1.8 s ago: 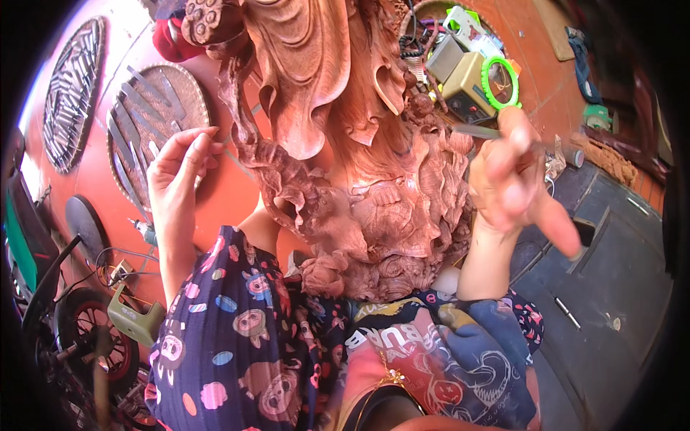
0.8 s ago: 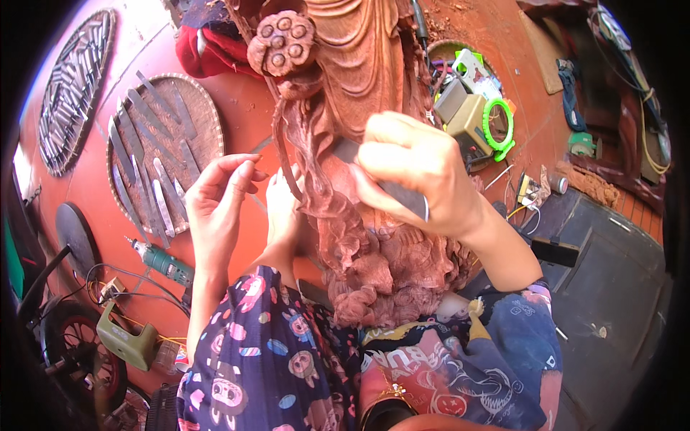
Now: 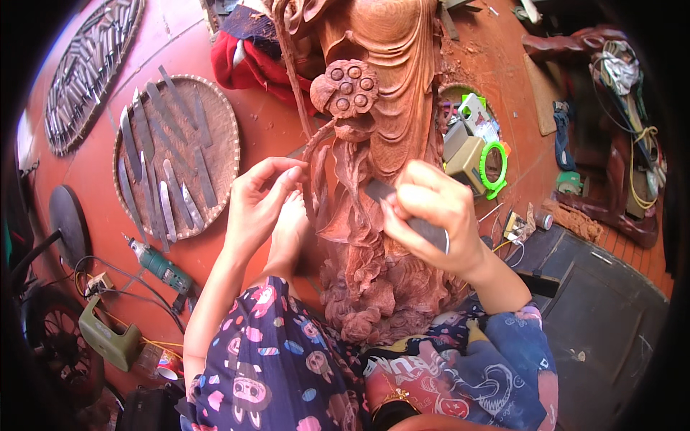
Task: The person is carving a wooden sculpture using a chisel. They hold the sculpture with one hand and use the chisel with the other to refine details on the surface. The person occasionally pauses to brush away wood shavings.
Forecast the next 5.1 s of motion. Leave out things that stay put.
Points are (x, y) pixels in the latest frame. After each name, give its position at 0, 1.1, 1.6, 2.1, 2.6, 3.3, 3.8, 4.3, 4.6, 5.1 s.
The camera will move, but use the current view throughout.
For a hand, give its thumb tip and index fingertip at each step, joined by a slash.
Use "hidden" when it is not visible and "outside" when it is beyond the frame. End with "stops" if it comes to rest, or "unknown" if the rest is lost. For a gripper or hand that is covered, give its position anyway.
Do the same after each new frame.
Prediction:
flat steel chisel blade: (410, 215) (416, 210) (419, 195) (418, 190) (416, 180) (504, 199) (444, 217) (396, 208) (392, 202) (416, 178)
left hand: (296, 171)/(302, 167) (324, 178)/(324, 167) (323, 178)/(324, 167) (323, 179)/(323, 168) (323, 179)/(324, 169) (315, 184)/(317, 174) (314, 183)/(315, 173) (324, 178)/(326, 169) (322, 180)/(324, 171) (323, 184)/(324, 174)
right hand: (388, 209)/(409, 213) (384, 200)/(403, 197) (386, 191)/(403, 182) (390, 190)/(410, 182) (382, 182)/(403, 177) (517, 197)/(487, 128) (416, 206)/(409, 181) (380, 197)/(387, 185) (375, 193)/(386, 183) (388, 174)/(393, 170)

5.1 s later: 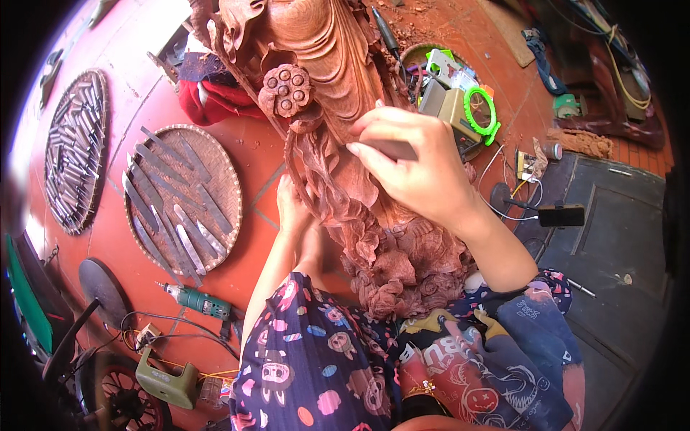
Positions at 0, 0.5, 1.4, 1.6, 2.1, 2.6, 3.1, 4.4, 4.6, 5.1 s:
flat steel chisel blade: (384, 148) (382, 151) (361, 196) (368, 188) (373, 180) (380, 185) (388, 176) (391, 160) (390, 166) (394, 179)
left hand: (320, 182)/(320, 173) (316, 181)/(315, 174) (332, 199)/(261, 140) (348, 188)/(262, 123) (346, 178)/(262, 135) (360, 184)/(280, 135) (365, 170)/(286, 124) (372, 159)/(293, 111) (376, 171)/(295, 116) (373, 167)/(293, 117)
right hand: (355, 153)/(361, 147) (355, 152)/(362, 151) (349, 213)/(358, 203) (347, 186)/(359, 180) (352, 178)/(357, 168) (359, 179)/(362, 172) (360, 167)/(358, 164) (363, 154)/(359, 151) (364, 164)/(362, 160) (363, 168)/(359, 164)

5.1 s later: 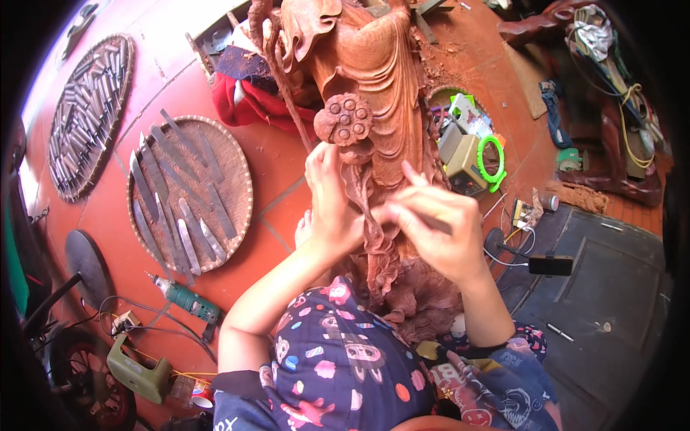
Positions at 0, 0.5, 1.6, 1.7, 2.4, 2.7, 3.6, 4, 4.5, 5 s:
flat steel chisel blade: (423, 218) (415, 201) (401, 249) (399, 245) (395, 234) (395, 234) (397, 235) (402, 222) (395, 227) (402, 234)
left hand: (398, 201)/(335, 140) (384, 221)/(310, 149) (350, 219)/(283, 157) (352, 221)/(285, 154) (366, 223)/(296, 151) (367, 222)/(295, 152) (369, 225)/(294, 152) (370, 228)/(286, 145) (356, 235)/(286, 158) (366, 223)/(294, 145)
right hand: (396, 203)/(393, 198) (399, 196)/(402, 192) (383, 230)/(384, 208) (383, 231)/(384, 207) (379, 224)/(380, 200) (381, 223)/(382, 199) (381, 222)/(383, 198) (391, 255)/(402, 238) (379, 235)/(377, 225) (381, 233)/(382, 226)

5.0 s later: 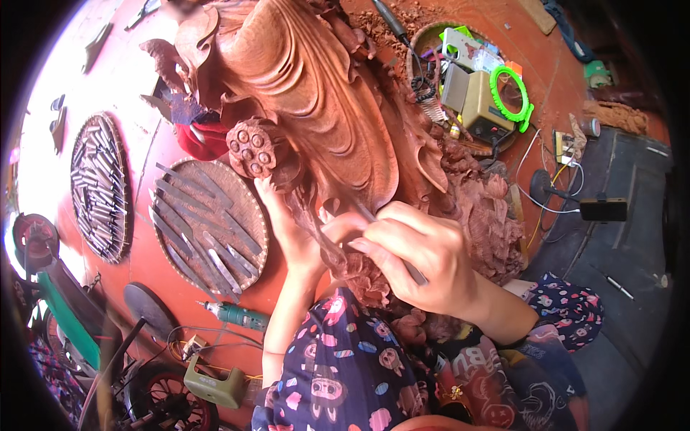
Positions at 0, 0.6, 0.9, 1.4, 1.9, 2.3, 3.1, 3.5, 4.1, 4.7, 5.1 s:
flat steel chisel blade: (386, 239) (378, 246) (377, 244) (387, 237) (378, 229) (383, 229) (462, 198) (442, 215) (388, 237) (402, 222) (401, 225)
left hand: (366, 219)/(267, 163) (359, 226)/(266, 162) (362, 221)/(267, 157) (366, 219)/(276, 152) (357, 213)/(271, 152) (370, 215)/(285, 149) (353, 228)/(275, 175) (319, 240)/(281, 217) (327, 234)/(309, 216) (339, 225)/(265, 197) (382, 210)/(275, 166)
right hand: (359, 245)/(358, 237) (352, 242)/(345, 233) (353, 241)/(347, 231) (369, 242)/(361, 233) (362, 239)/(348, 227) (365, 235)/(360, 227) (457, 201)/(418, 174) (405, 205)/(418, 201) (369, 221)/(378, 217) (378, 216)/(382, 210) (373, 220)/(382, 217)

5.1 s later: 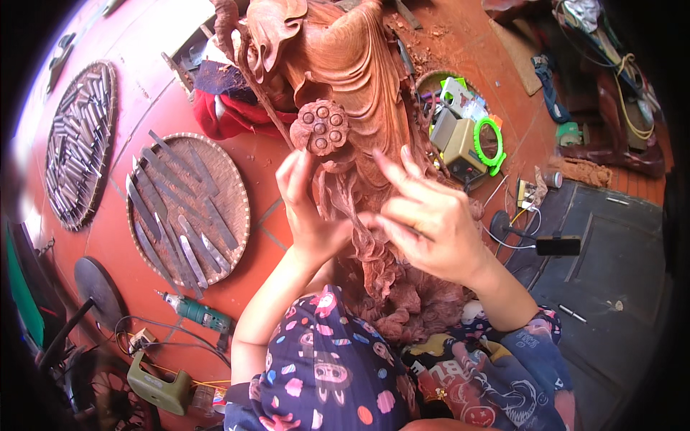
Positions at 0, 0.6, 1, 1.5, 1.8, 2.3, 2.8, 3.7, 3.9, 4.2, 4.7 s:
flat steel chisel blade: (405, 226) (410, 215) (397, 239) (394, 251) (392, 254) (396, 243) (396, 241) (403, 234) (395, 244) (399, 247) (418, 222)
left hand: (379, 218)/(302, 154) (383, 207)/(307, 153) (377, 235)/(292, 168) (364, 246)/(259, 171) (354, 240)/(277, 187) (360, 242)/(279, 178) (371, 241)/(291, 169) (374, 230)/(292, 159) (374, 236)/(294, 162) (374, 240)/(299, 165) (388, 216)/(304, 155)
right hand: (382, 220)/(389, 218) (379, 211)/(391, 210) (379, 229)/(383, 228) (375, 240)/(382, 238) (372, 233)/(380, 233) (374, 227)/(378, 231) (376, 230)/(383, 231) (378, 221)/(384, 222) (378, 232)/(388, 231) (382, 229)/(388, 229) (383, 218)/(397, 216)

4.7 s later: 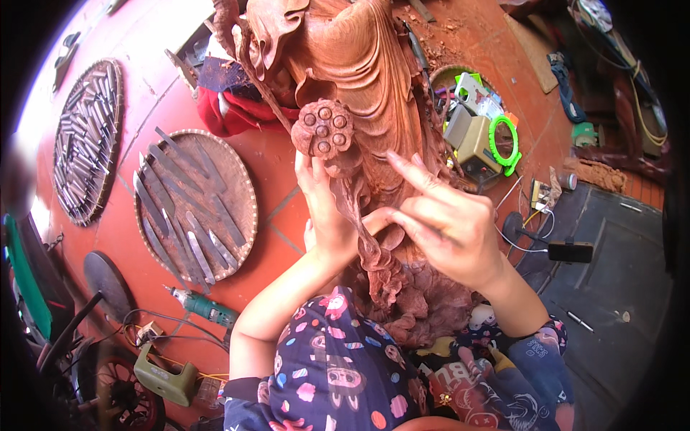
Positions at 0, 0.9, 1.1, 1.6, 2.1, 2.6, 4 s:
flat steel chisel blade: (429, 227) (411, 233) (423, 221) (415, 229) (464, 224) (461, 252) (231, 198)
left hand: (398, 217)/(312, 154) (393, 220)/(324, 150) (400, 205)/(326, 141) (398, 215)/(325, 149) (378, 237)/(304, 156) (274, 273)/(271, 262) (240, 216)/(231, 216)
right hand: (393, 222)/(408, 221) (387, 227)/(394, 222) (394, 214)/(398, 208) (391, 221)/(394, 213) (437, 210)/(445, 205) (435, 259)/(435, 243) (419, 245)/(414, 230)

